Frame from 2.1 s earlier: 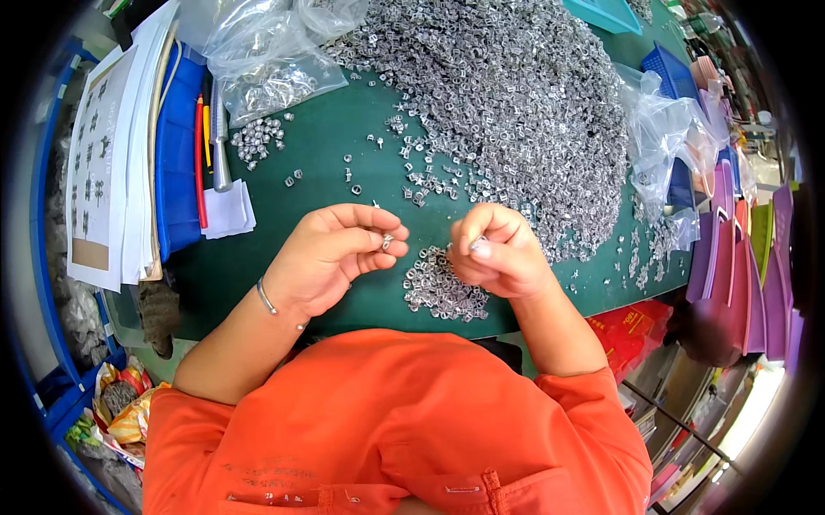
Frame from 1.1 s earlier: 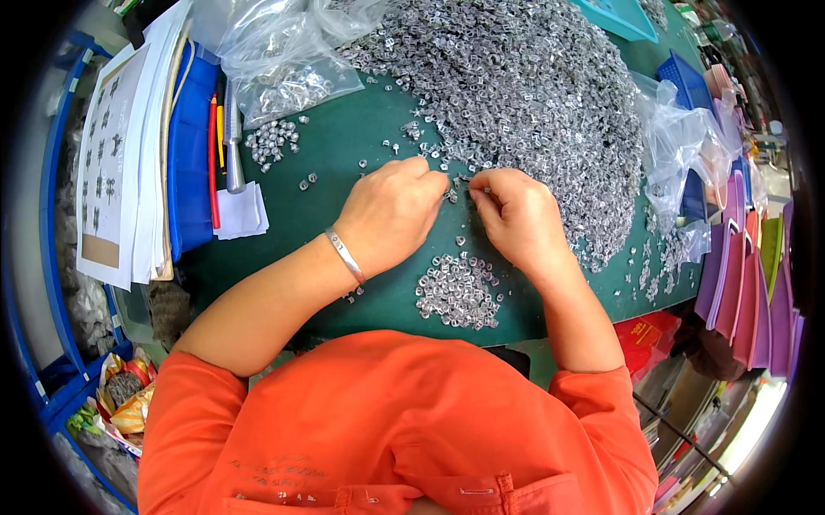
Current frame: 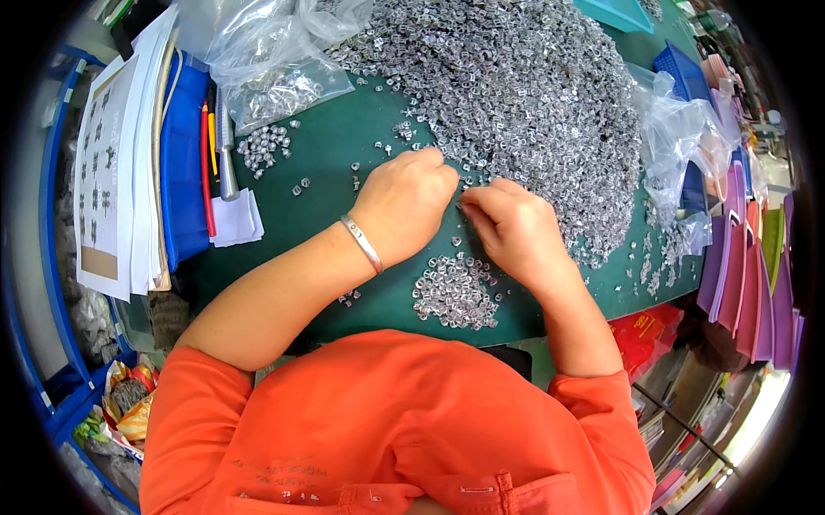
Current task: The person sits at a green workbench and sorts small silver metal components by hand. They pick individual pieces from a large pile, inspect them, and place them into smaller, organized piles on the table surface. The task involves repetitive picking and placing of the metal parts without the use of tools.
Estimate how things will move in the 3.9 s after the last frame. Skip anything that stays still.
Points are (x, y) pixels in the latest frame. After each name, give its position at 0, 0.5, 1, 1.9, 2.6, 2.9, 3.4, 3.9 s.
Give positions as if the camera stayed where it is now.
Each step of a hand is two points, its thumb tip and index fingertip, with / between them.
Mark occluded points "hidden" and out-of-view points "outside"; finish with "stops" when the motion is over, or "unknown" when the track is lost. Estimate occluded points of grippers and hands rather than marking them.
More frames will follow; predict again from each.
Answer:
handful of small silver metal parts: hidden hidden hidden hidden (338, 145) (346, 166) (361, 204) (378, 245)
left hand: (443, 193)/(445, 186) (436, 199)/(446, 211) (365, 206)/(381, 202) (365, 187)/(376, 182) (375, 140)/(372, 143) (340, 154)/(351, 137) (372, 189)/(382, 171) (366, 226)/(391, 215)
right hand: (475, 207)/(473, 202) (483, 205)/(469, 206) (461, 186)/(453, 171) (436, 161)/(429, 150) (418, 122)/(423, 123) (376, 90)/(378, 89) (424, 169)/(408, 177) (451, 207)/(434, 191)

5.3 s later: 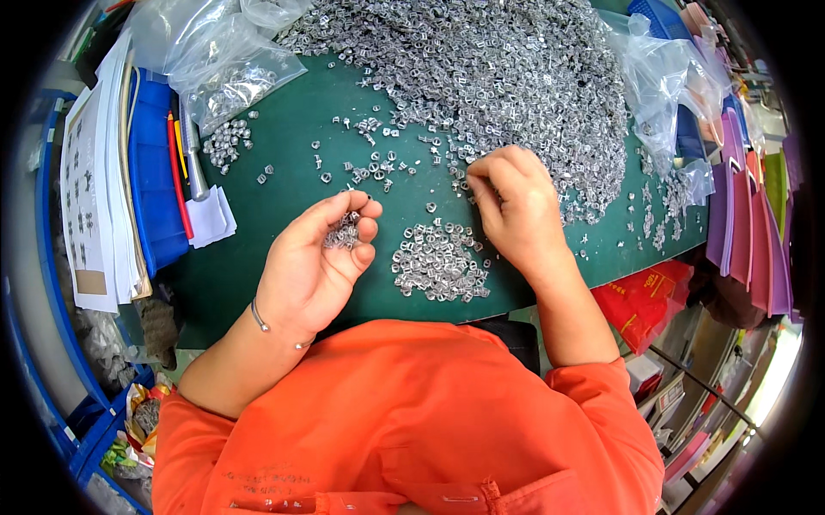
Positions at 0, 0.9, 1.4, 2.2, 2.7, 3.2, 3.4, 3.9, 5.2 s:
handful of small silver metal parts: (342, 233) (358, 234) (356, 233) (347, 232) (346, 250) (336, 246) (335, 247) (323, 232) (311, 236)
left hand: (336, 198)/(358, 197) (357, 201)/(380, 206) (359, 200)/(379, 204) (353, 208)/(366, 196) (367, 224)/(374, 225) (341, 221)/(350, 219) (343, 219)/(350, 213) (345, 219)/(356, 221) (312, 216)/(321, 203)
right hand: (479, 179)/(478, 175) (464, 162)/(467, 159) (458, 159)/(457, 163) (464, 189)/(463, 181) (410, 215)/(402, 204) (413, 185)/(404, 181) (399, 199)/(399, 187) (376, 208)/(377, 206) (394, 160)/(383, 157)

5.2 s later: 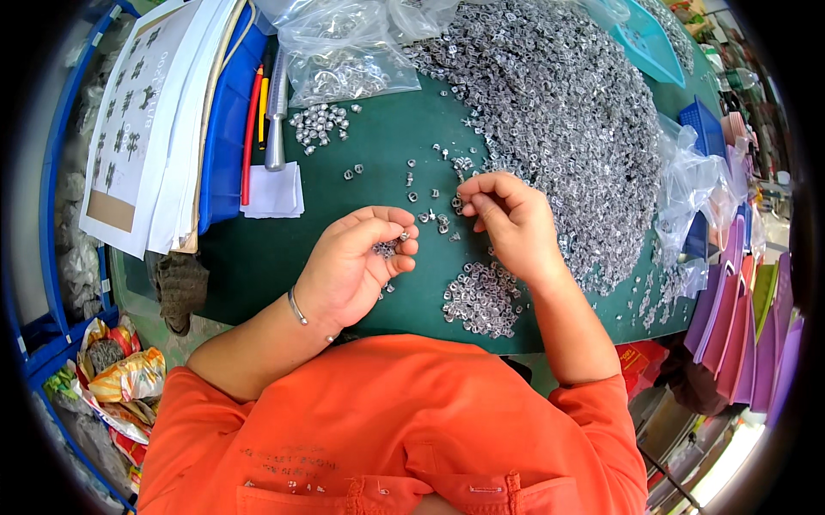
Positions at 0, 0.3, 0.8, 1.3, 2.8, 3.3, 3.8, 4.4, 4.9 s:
handful of small silver metal parts: (387, 246) (389, 249) (406, 245) hidden (399, 246) (375, 234) (352, 223) (383, 231) (423, 227)
left hand: (394, 228)/(406, 219) (404, 223)/(414, 216) (434, 242)/(440, 239) (361, 180)/(373, 177) (397, 214)/(421, 219) (378, 188)/(391, 219) (351, 179)/(359, 211) (385, 186)/(397, 215) (461, 220)/(461, 226)
right hand: (474, 201)/(465, 194) (472, 241)/(468, 232) (464, 241)/(456, 238) (447, 220)/(449, 212) (446, 227)/(442, 214) (505, 225)/(502, 210) (524, 182)/(523, 171) (517, 188)/(513, 186) (493, 203)/(487, 201)

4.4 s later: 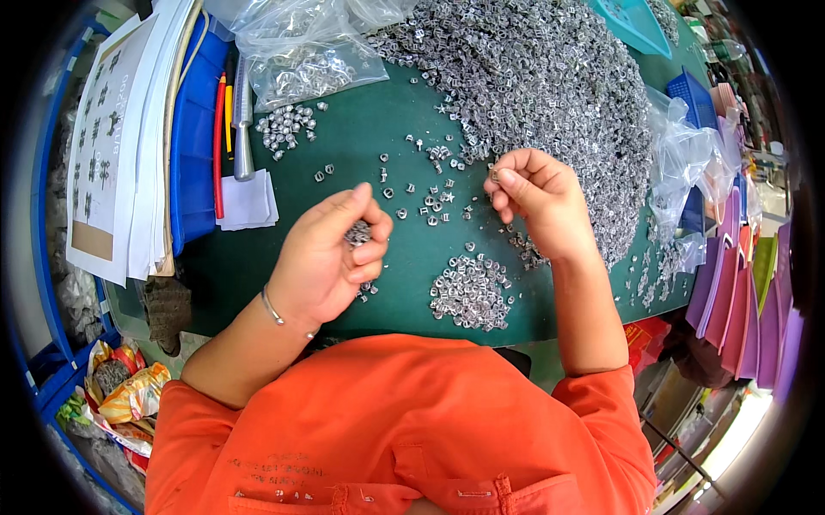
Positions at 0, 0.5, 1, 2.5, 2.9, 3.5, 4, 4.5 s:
handful of small silver metal parts: (358, 233) (401, 224) (388, 234) (397, 239) (393, 240) (384, 241) (317, 237) (305, 241)
left hand: (356, 186)/(372, 216) (440, 214)/(442, 220) (396, 212)/(413, 206) (408, 206)/(426, 206) (399, 212)/(420, 213) (377, 202)/(404, 214) (314, 199)/(328, 215) (303, 203)/(320, 216)
right hand: (499, 175)/(495, 173) (474, 193)/(468, 191) (479, 148)/(480, 145) (483, 156)/(474, 167) (434, 145)/(437, 140) (424, 200)/(414, 201) (416, 164)/(420, 161) (490, 160)/(481, 166)

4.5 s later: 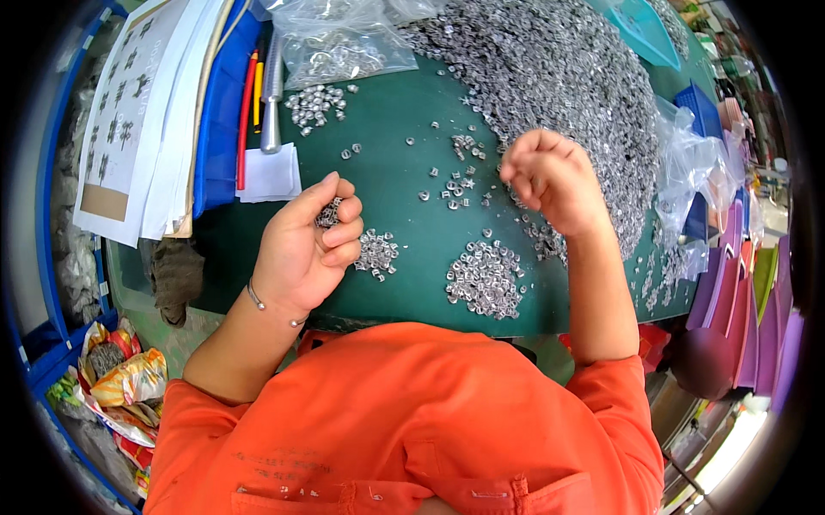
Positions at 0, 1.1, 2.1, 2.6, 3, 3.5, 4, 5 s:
handful of small silver metal parts: (329, 214) hidden hidden hidden hidden (490, 202) (508, 201) hidden
small silver metal part: hidden (570, 192) (543, 195) (528, 197) hidden hidden hidden hidden
right hand: (512, 149)/(503, 154) (581, 194)/(569, 184) (534, 191)/(531, 183) (536, 202)/(530, 191) (586, 208)/(580, 193) (679, 297)/(682, 292) (696, 280)/(699, 272) (610, 223)/(608, 218)

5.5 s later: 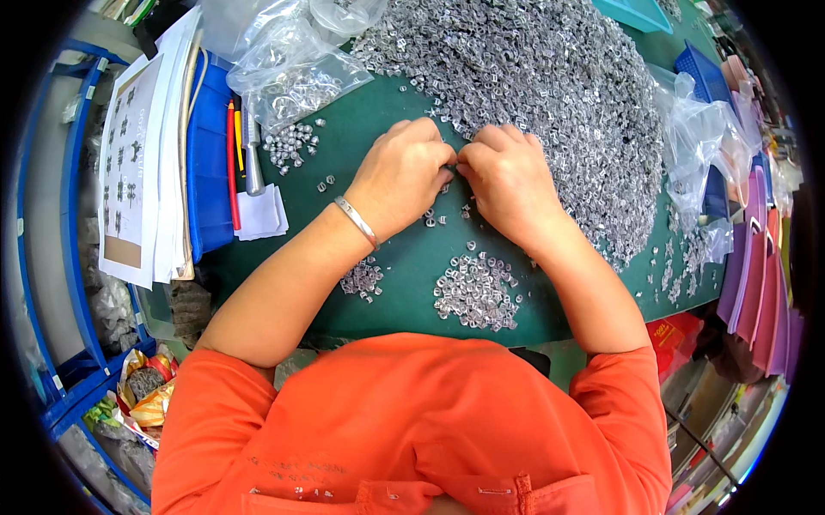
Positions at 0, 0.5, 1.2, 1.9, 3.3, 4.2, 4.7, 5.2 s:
left hand: (445, 167)/(449, 159) (477, 200)/(480, 199) (481, 262)/(482, 253) (515, 201)/(518, 198) (514, 206)/(522, 200) (503, 201)/(503, 186) (529, 179)/(528, 171) (380, 176)/(381, 163)
right hand: (471, 165)/(475, 163) (559, 223)/(556, 216) (512, 261)/(511, 257) (591, 219)/(588, 221) (607, 226)/(594, 230) (694, 282)/(696, 273) (683, 170)/(686, 164) (702, 143)/(705, 132)

